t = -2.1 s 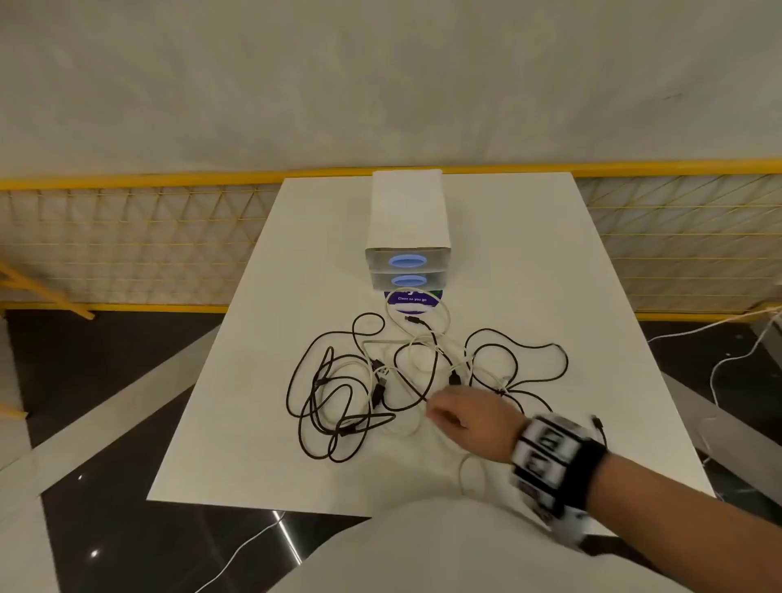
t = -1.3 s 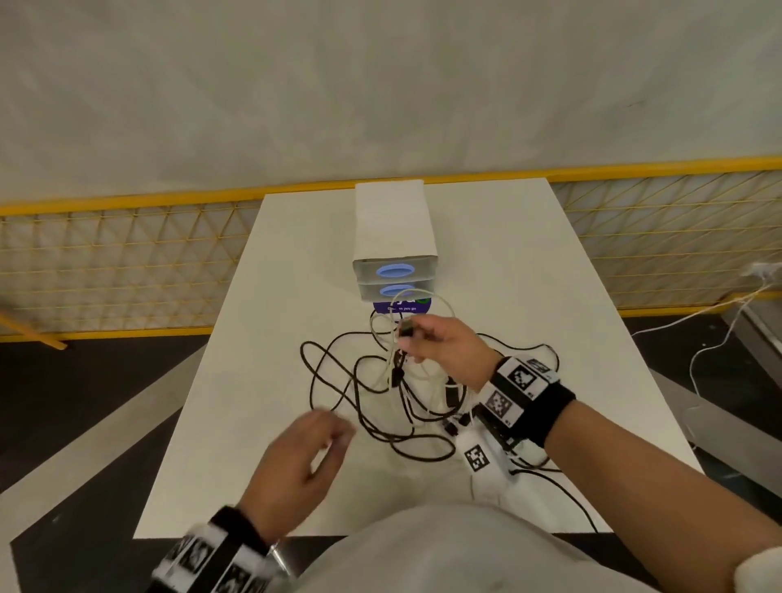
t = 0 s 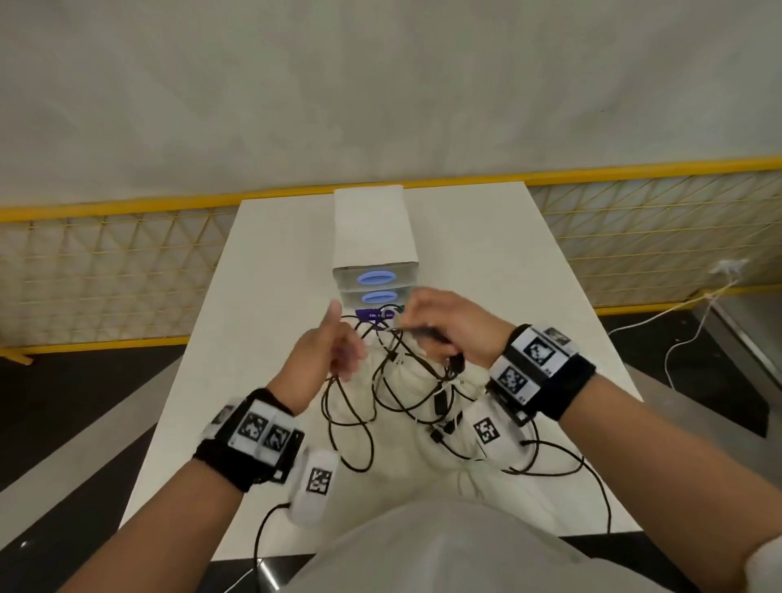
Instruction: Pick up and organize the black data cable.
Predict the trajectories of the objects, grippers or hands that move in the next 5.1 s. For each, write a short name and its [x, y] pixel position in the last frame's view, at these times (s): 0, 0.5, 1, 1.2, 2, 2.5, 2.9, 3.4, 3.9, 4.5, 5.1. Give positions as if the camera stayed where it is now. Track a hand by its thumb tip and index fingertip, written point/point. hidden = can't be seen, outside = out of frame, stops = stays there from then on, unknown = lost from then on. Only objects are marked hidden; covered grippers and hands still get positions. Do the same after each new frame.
black data cable with ferrite bead: [373, 379] [375, 386] [361, 324] [361, 326] [337, 361] [356, 357] [381, 343] [373, 283] [349, 339] [367, 316] [391, 320]
white data cable: [422, 397] [422, 397] [422, 397] [422, 397] [422, 397] [422, 397] [383, 369] [394, 403] stops
left hand: [345, 299]/[362, 356] [387, 349]/[390, 356] [361, 252]/[363, 281] [366, 279]/[382, 273] [338, 274]/[340, 308] [317, 358]/[314, 361] [383, 353]/[378, 383] [359, 226]/[349, 251] [430, 351]/[413, 323] [336, 217]/[374, 196] [316, 231]/[344, 264]
right hand: [399, 313]/[420, 321] [401, 354]/[403, 372] [371, 306]/[367, 271] [385, 345]/[401, 362] [389, 308]/[376, 317] [432, 316]/[412, 303] [436, 315]/[420, 301] [393, 328]/[397, 353] [408, 269]/[399, 318] [383, 313]/[387, 374] [387, 290]/[390, 318]

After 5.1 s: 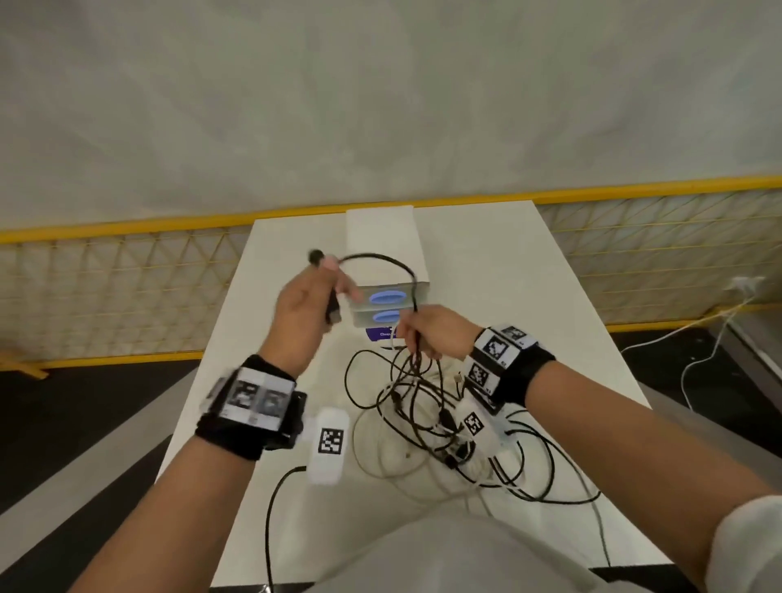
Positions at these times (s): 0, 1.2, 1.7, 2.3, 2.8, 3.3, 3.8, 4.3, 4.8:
black data cable with ferrite bead: [403, 342] [469, 209] [371, 327] [360, 325] [390, 311] [447, 220] [406, 251] [496, 87] [490, 189]
left hand: [331, 256]/[358, 289] [278, 218]/[297, 230] [320, 235]/[338, 261] [327, 256]/[344, 279] [252, 182]/[267, 205] [387, 276]/[380, 310] [349, 168]/[357, 200] [307, 182]/[331, 197] [315, 213]/[334, 238]
right hand: [399, 312]/[402, 340] [605, 135]/[612, 149] [437, 358]/[474, 383] [394, 339]/[398, 291] [405, 333]/[420, 370] [482, 110]/[496, 148] [395, 318]/[394, 340] [598, 6]/[595, 33] [563, 137]/[559, 165]

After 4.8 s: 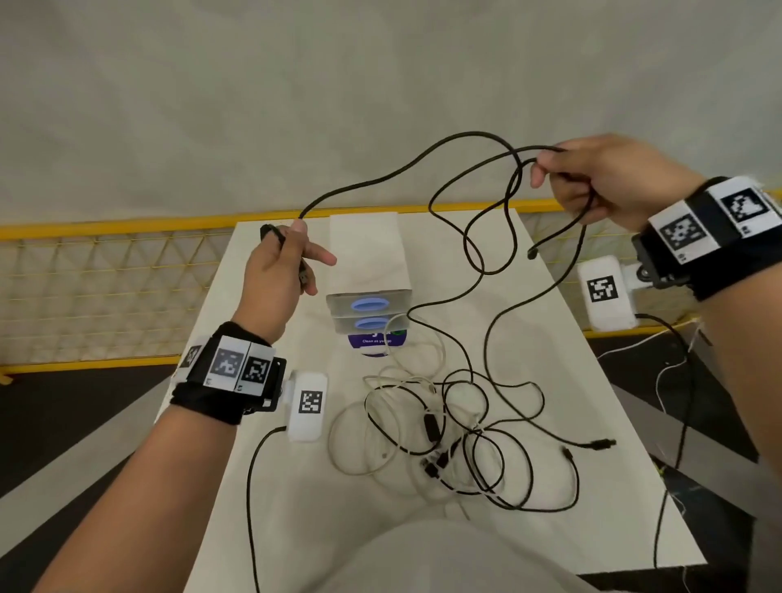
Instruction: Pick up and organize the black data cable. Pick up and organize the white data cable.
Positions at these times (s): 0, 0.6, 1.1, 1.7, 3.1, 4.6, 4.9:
black data cable with ferrite bead: [470, 202] [426, 305] [427, 304] [431, 322] [419, 330] [419, 340] [416, 345]
left hand: [295, 221]/[315, 246] [334, 299]/[346, 311] [334, 301]/[341, 318] [307, 287]/[319, 304] [357, 299]/[364, 322] [363, 298]/[388, 294] [348, 298]/[377, 286]
right hand: [542, 152]/[537, 180] [484, 309]/[481, 305] [462, 382]/[454, 379] [522, 278]/[509, 279] [408, 393]/[421, 378] [423, 403]/[420, 399] [427, 418]/[426, 387]

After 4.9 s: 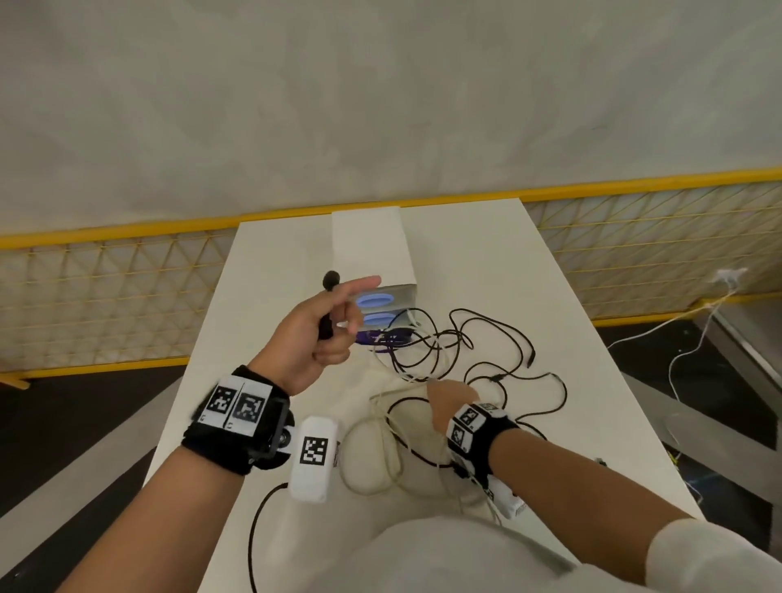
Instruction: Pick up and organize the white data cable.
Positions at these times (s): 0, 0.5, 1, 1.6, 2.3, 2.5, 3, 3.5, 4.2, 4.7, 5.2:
black data cable with ferrite bead: [422, 340] [401, 339] [421, 352] [405, 336] [442, 330] [426, 328] [416, 342] [426, 347] [415, 336] [423, 338] [406, 343]
black data cable: hidden [485, 394] [524, 452] [484, 344] [464, 281] [435, 322] [410, 297] [552, 285] [500, 311] [503, 315] [516, 299]
white data cable: [391, 446] [391, 446] [391, 446] [391, 446] [391, 446] [391, 446] [391, 446] [391, 446] [391, 446] [391, 446] [410, 435]
left hand: [352, 295]/[380, 282] [345, 301]/[368, 297] [391, 297]/[405, 330] [311, 180]/[318, 222] [461, 271]/[468, 288] [419, 241]/[433, 253] [280, 221]/[291, 236] [351, 259]/[362, 286] [344, 268]/[357, 292] [359, 275]/[374, 301] [368, 279]/[384, 304]
right hand: [436, 412]/[433, 382] [461, 292]/[447, 281] [400, 296]/[399, 288] [463, 310]/[475, 336] [452, 191]/[436, 198] [424, 389]/[414, 390] [535, 341]/[528, 350] [690, 177]/[682, 172] [497, 374]/[500, 376] [441, 387]/[457, 387] [416, 333]/[410, 343]

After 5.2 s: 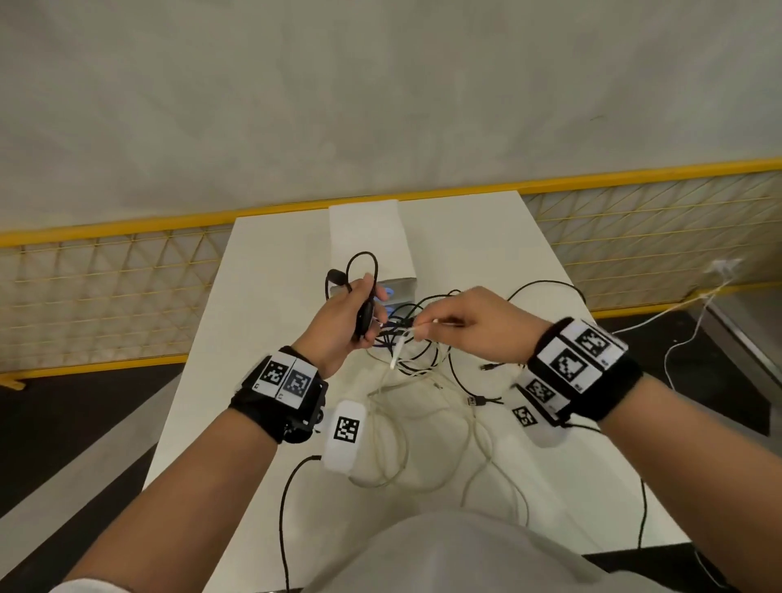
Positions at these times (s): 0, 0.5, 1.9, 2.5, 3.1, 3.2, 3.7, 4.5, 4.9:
black data cable with ferrite bead: [409, 336] [420, 338] [445, 325] [434, 322] [437, 340] [427, 341] [428, 343] [430, 341] [422, 341]
black data cable: [519, 291] [492, 311] [501, 304] stops
white data cable: [415, 428] [403, 445] [392, 435] [399, 423] [415, 416] [418, 417] [505, 405] [506, 376] [499, 393]
left hand: [370, 273]/[387, 298] [339, 257]/[335, 282] [374, 292]/[390, 293] [363, 304]/[378, 306] [394, 310]/[383, 342] [356, 289]/[355, 319] [302, 267]/[300, 300] [326, 291]/[322, 323] [327, 299]/[319, 329]
right hand: [420, 327]/[413, 337] [463, 342]/[482, 342] [399, 374]/[382, 351] [414, 358]/[414, 362] [454, 274]/[442, 265] [463, 326]/[456, 312] [570, 306]/[582, 327] [521, 404]/[513, 384] [535, 398]/[529, 413]

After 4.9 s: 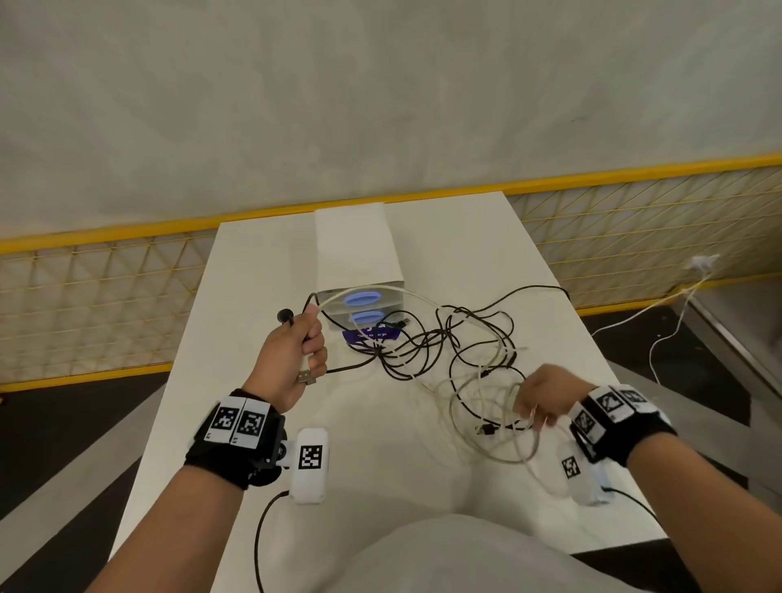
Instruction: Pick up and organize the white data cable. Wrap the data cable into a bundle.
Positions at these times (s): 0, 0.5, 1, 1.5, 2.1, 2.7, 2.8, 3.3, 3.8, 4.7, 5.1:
black data cable with ferrite bead: [409, 345] [409, 344] [419, 341] [414, 354] [401, 325] [402, 319] [404, 325] [412, 357] [429, 371] [414, 380] [427, 370]
black data cable: [486, 308] [489, 302] hidden hidden [481, 300] [480, 309] [475, 310] [479, 326] hidden hidden hidden
white data cable: [486, 397] [492, 393] [493, 363] [457, 379] [481, 324] [515, 366] [516, 365] [521, 365] [537, 407] [534, 406] [510, 393]
left hand: [312, 305]/[304, 336] [322, 303]/[313, 333] [368, 304]/[362, 335] [390, 311]/[392, 343] [375, 115]/[359, 157] [385, 166]/[371, 207] [381, 181]/[367, 221] [357, 240]/[343, 279] [377, 253]/[371, 292] [374, 268]/[389, 333] [355, 272]/[354, 300]
right hand: [524, 398]/[518, 413] [545, 325]/[547, 330] [517, 247]/[511, 265] [405, 287]/[403, 296] [422, 397]/[409, 364] [404, 410]/[395, 371] [404, 408]/[398, 374] [446, 390]/[447, 408] [410, 243]/[405, 270] [401, 246]/[407, 280] [472, 358]/[502, 372]

